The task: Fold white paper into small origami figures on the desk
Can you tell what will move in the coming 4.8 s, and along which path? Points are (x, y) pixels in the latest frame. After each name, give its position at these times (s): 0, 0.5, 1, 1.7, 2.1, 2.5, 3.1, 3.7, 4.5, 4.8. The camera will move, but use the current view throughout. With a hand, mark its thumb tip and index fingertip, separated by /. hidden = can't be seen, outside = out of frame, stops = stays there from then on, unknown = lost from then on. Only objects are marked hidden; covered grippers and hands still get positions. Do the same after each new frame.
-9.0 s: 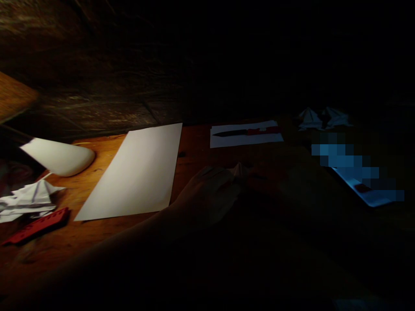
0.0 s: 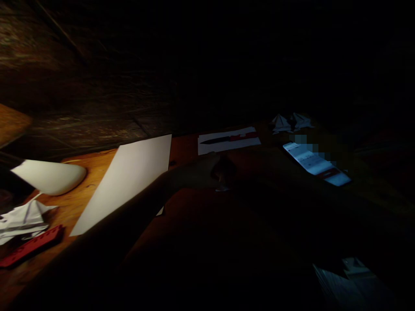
left hand: (227, 188)/(226, 180) (208, 203)/(223, 192) (221, 210)/(225, 193) (207, 198)/(228, 196) (203, 198)/(227, 194) (206, 198)/(226, 194) (211, 203)/(232, 197) (222, 211)/(235, 201) (218, 212)/(237, 191) (217, 212)/(237, 191)
right hand: (224, 184)/(222, 171) (233, 184)/(232, 173) unknown

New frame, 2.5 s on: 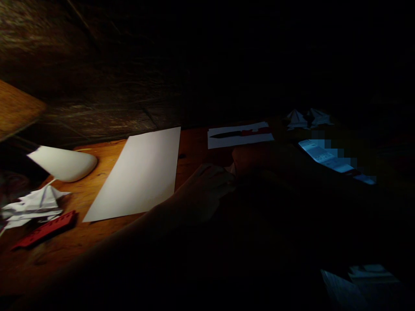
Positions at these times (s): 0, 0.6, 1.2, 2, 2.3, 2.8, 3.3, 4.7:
left hand: (216, 192)/(236, 189) (221, 198)/(243, 193) (233, 206)/(246, 197) (228, 207)/(248, 187) (227, 207)/(249, 187) (227, 204)/(242, 196) (217, 193)/(235, 185) (208, 188)/(231, 188)

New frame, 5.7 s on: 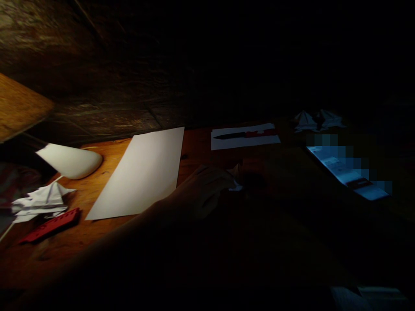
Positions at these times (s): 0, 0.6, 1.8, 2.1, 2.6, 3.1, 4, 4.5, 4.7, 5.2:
small white origami figure: (235, 177) (231, 176) (225, 188) (228, 188) (233, 187) (233, 195) (230, 198) (230, 190) (229, 190) (229, 180)
left hand: (217, 193)/(237, 188) (229, 189)/(234, 180) (224, 184)/(224, 187) (221, 180)/(218, 185) (214, 186)/(226, 178) (217, 190)/(232, 187) (225, 188)/(225, 193) (221, 189)/(227, 191) (220, 189)/(224, 192) (219, 184)/(226, 171)
right hand: (246, 193)/(239, 183) (240, 186)/(238, 184) (232, 184)/(235, 186) (233, 176)/(235, 173) (235, 171)/(237, 175) (242, 184)/(238, 185) (247, 192)/(241, 191) (243, 191)/(242, 188) (241, 191)/(234, 181) (242, 180)/(236, 180)

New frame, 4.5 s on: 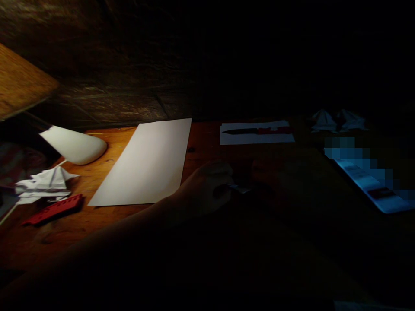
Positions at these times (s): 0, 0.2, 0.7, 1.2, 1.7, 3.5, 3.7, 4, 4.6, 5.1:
small white origami figure: (239, 187) (238, 187) (238, 177) (239, 174) (239, 175) (239, 173) (241, 174) (241, 176) (242, 179) (244, 178)
left hand: (229, 187)/(236, 189) (228, 186)/(233, 190) (227, 180)/(236, 168) (233, 182)/(235, 168) (232, 182)/(233, 169) (229, 192)/(238, 194) (226, 192)/(237, 194) (221, 192)/(245, 183) (217, 195)/(247, 183) (219, 195)/(250, 184)
right hand: (252, 190)/(251, 186) (250, 190)/(244, 179) (252, 179)/(244, 178) (247, 176)/(245, 177) (245, 175)/(248, 170) (252, 189)/(242, 189) (249, 190)/(240, 190) (252, 167)/(244, 161) (256, 175)/(237, 175) (248, 171)/(238, 171)

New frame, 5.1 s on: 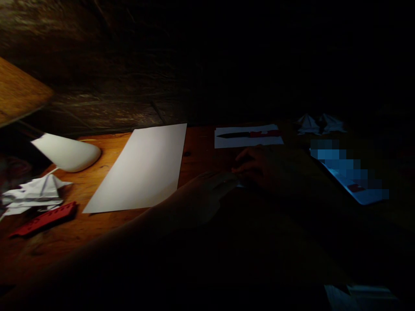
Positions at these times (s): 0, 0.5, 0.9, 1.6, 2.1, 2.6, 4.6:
left hand: (214, 197)/(243, 184) (215, 196)/(241, 183) (215, 195)/(243, 182) (213, 196)/(242, 182) (212, 195)/(242, 181) (212, 195)/(240, 182) (210, 188)/(237, 177)
right hand: (241, 172)/(233, 172) (240, 174)/(234, 170) (243, 171)/(232, 170) (244, 171)/(232, 168) (245, 172)/(232, 167) (239, 177)/(233, 168) (292, 134)/(297, 139)

